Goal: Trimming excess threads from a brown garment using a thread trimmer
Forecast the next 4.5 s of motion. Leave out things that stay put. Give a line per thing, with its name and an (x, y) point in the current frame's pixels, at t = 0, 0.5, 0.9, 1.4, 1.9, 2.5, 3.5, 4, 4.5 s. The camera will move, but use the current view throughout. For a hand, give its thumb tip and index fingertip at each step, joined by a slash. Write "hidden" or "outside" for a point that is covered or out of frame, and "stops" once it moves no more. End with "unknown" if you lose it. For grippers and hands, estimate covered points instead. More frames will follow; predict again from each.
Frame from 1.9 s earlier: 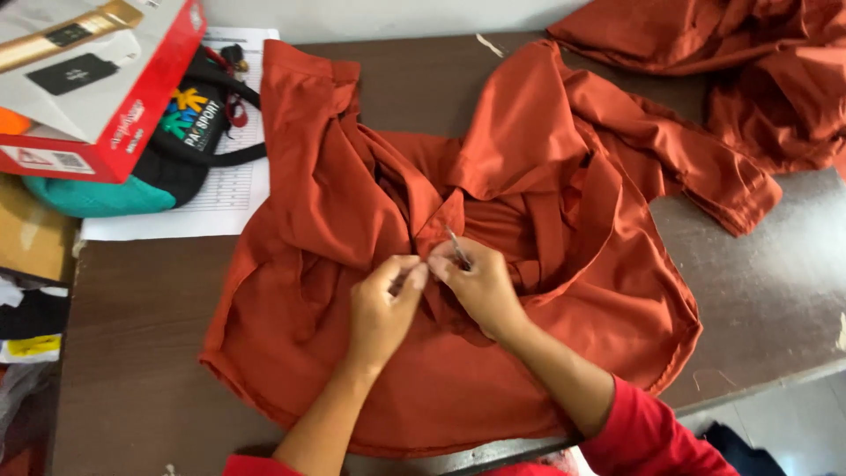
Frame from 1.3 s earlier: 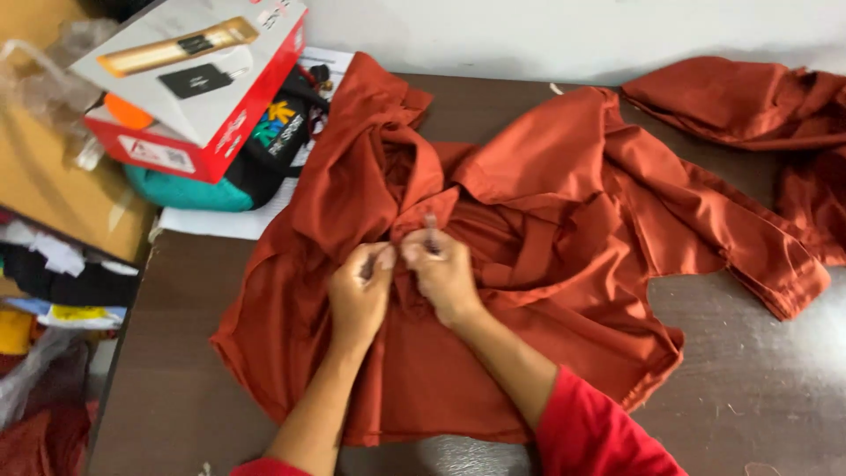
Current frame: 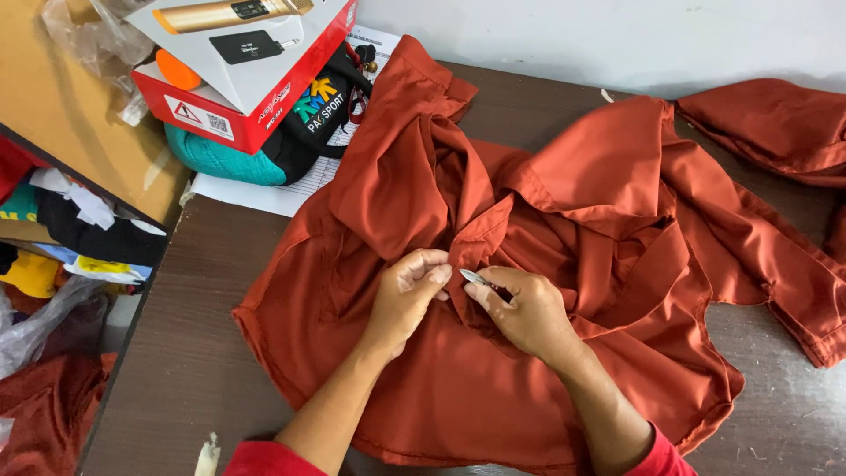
rust-brown long-sleeved shirt: (489, 264) (490, 263) (488, 265) (491, 263) (490, 265) (493, 267) (501, 272) (504, 272) (509, 273)
red and black thread trimmer: (484, 283) (485, 283) (517, 274) (513, 286) (522, 397) (516, 294) (537, 291) (526, 310) (571, 279)
left hand: (451, 270)/(453, 258) (455, 279)/(458, 263) (457, 283)/(460, 262) (452, 282)/(462, 274) (468, 291)/(478, 275) (476, 305)/(485, 278) (452, 289)/(469, 285) (465, 292)/(486, 275) (463, 275)/(469, 270)
right hand: (472, 292)/(472, 277) (471, 293)/(474, 273) (475, 289)/(480, 261) (475, 297)/(475, 300) (492, 427)/(492, 411) (495, 299)/(506, 282) (509, 292)/(503, 297) (497, 336)/(494, 338) (534, 273)/(525, 274)

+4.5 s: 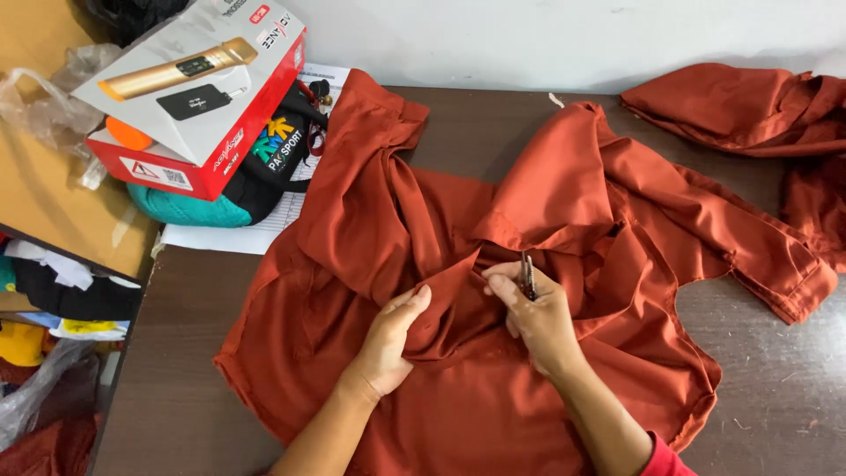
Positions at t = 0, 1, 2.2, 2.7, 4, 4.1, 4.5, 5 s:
rust-brown long-sleeved shirt: (471, 280) (487, 283) (499, 289) (503, 288) (494, 291) (493, 292) (489, 283) (487, 279)
red and black thread trimmer: (529, 278) (579, 252) (649, 253) (639, 253) (643, 274) (651, 280) (531, 302) (512, 301)
left hand: (425, 288)/(435, 282) (404, 281)/(421, 267) (502, 373)/(506, 365) (504, 255)/(489, 249) (456, 268)/(461, 267) (456, 268)/(462, 267) (459, 268)/(472, 274) (478, 280)/(485, 288)
right hand: (493, 277)/(486, 279) (548, 253)/(563, 233) (611, 247)/(626, 265) (602, 251)/(610, 261) (621, 248)/(609, 276) (631, 248)/(613, 281) (499, 279)/(498, 271) (487, 291)/(487, 291)

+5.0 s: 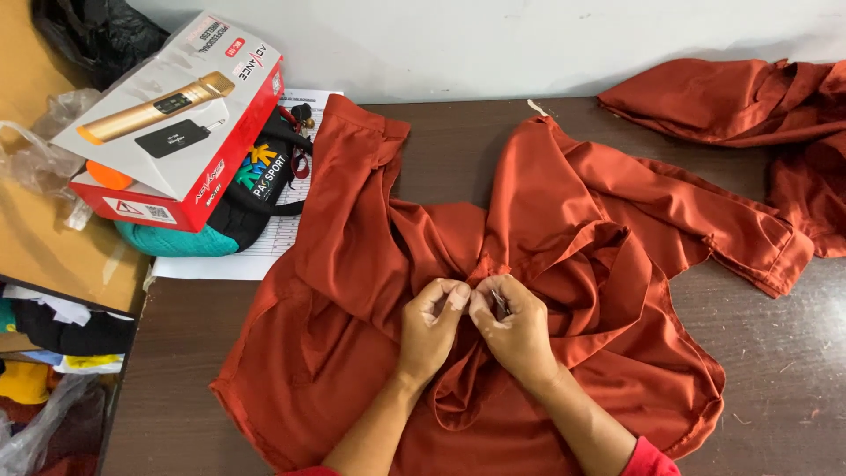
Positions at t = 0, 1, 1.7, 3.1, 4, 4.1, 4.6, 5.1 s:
rust-brown long-sleeved shirt: (473, 284) (475, 286) (476, 290) (504, 299) (482, 310) stops
red and black thread trimmer: (500, 304) (491, 305) (495, 301) (648, 278) (581, 285) (573, 291) (563, 293) (495, 328)
left hand: (464, 285)/(472, 293) (450, 280)/(462, 289) (458, 283)/(469, 289) (431, 281)/(422, 269) (444, 282)/(437, 267) (445, 282)/(440, 268) (440, 282)/(434, 266) (442, 278)/(434, 261)
right hand: (474, 295)/(475, 295) (478, 315)/(489, 298) (476, 306)/(489, 294) (600, 290)/(618, 291) (549, 290)/(534, 284) (543, 295)/(528, 287) (532, 296)/(522, 291) (468, 361)/(481, 288)

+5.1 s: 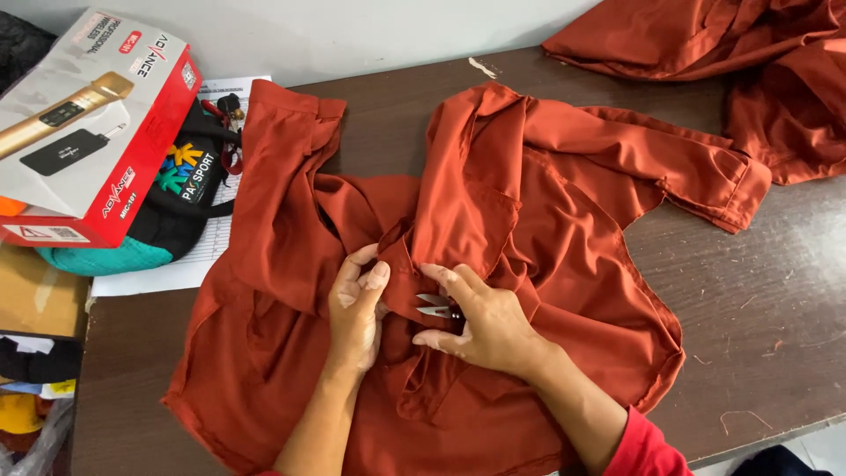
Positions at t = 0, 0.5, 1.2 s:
red and black thread trimmer: (443, 307) (483, 277) (704, 268)
left hand: (383, 263)/(379, 245) (398, 297)/(382, 267) (367, 417)/(366, 386)
right hand: (419, 343)/(423, 267) (461, 281)/(454, 266) (704, 275)/(712, 257)

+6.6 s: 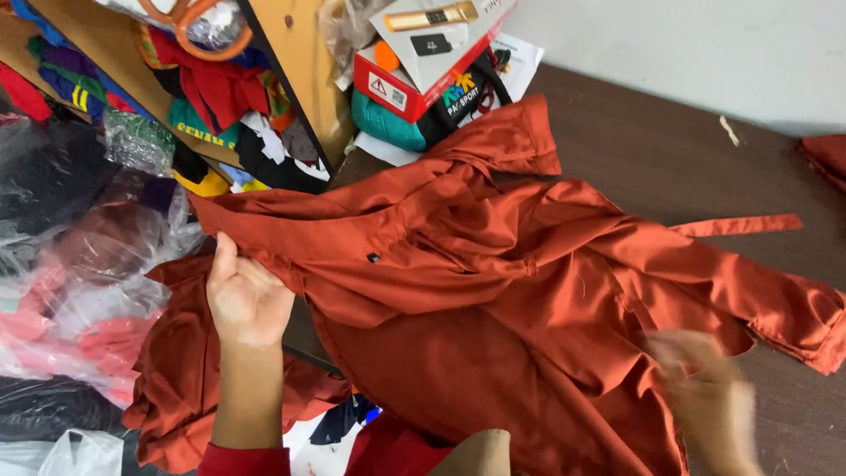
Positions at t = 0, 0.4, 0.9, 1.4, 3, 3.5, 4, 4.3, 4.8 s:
rust-brown long-sleeved shirt: (509, 284) (511, 283) (511, 288) (520, 291) (537, 272) (560, 267) (602, 246) (611, 243) (612, 238)
left hand: (222, 235)/(249, 206) (229, 228)/(266, 207) (248, 248)/(278, 227) (300, 284)/(318, 251) (484, 257)/(475, 242) (483, 241)/(471, 214) (458, 182)/(462, 169) (500, 216)/(487, 203) (591, 299)/(611, 276)
right hand: (666, 353)/(655, 341) (504, 294)/(500, 288) (499, 316)/(495, 313) (677, 473)/(662, 455) outside (757, 464)/(733, 459) (681, 397)/(705, 369) (762, 407)/(803, 385) outside

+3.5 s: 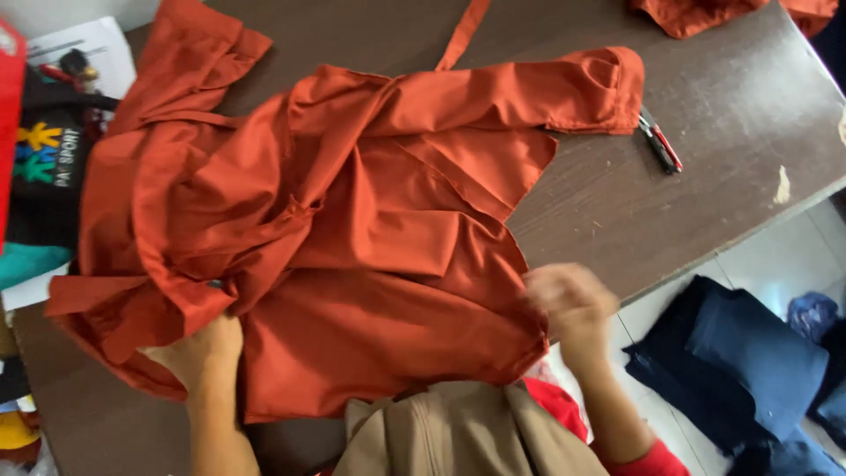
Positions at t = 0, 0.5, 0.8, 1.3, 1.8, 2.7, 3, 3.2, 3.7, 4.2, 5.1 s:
rust-brown long-sleeved shirt: (324, 231) (318, 195) (318, 189) (303, 193) (310, 191) stops
left hand: (225, 285)/(191, 271) (142, 255)/(141, 233) (168, 282)/(158, 271) (348, 255)/(346, 217) (351, 253)/(349, 214) (350, 249)/(348, 211) (349, 249)/(347, 211) (348, 249)/(346, 213) (354, 254)/(350, 217) (357, 257)/(351, 219) (462, 301)/(463, 251)
right hand: (539, 287)/(529, 291) (482, 259)/(479, 221) (520, 227)/(529, 185) (484, 427)/(450, 415) (479, 450)/(456, 429) (498, 434)/(480, 429) (484, 405)/(479, 386) (483, 405)/(470, 389) (519, 454)/(508, 421) (505, 295)/(515, 296) (555, 326)/(564, 335)

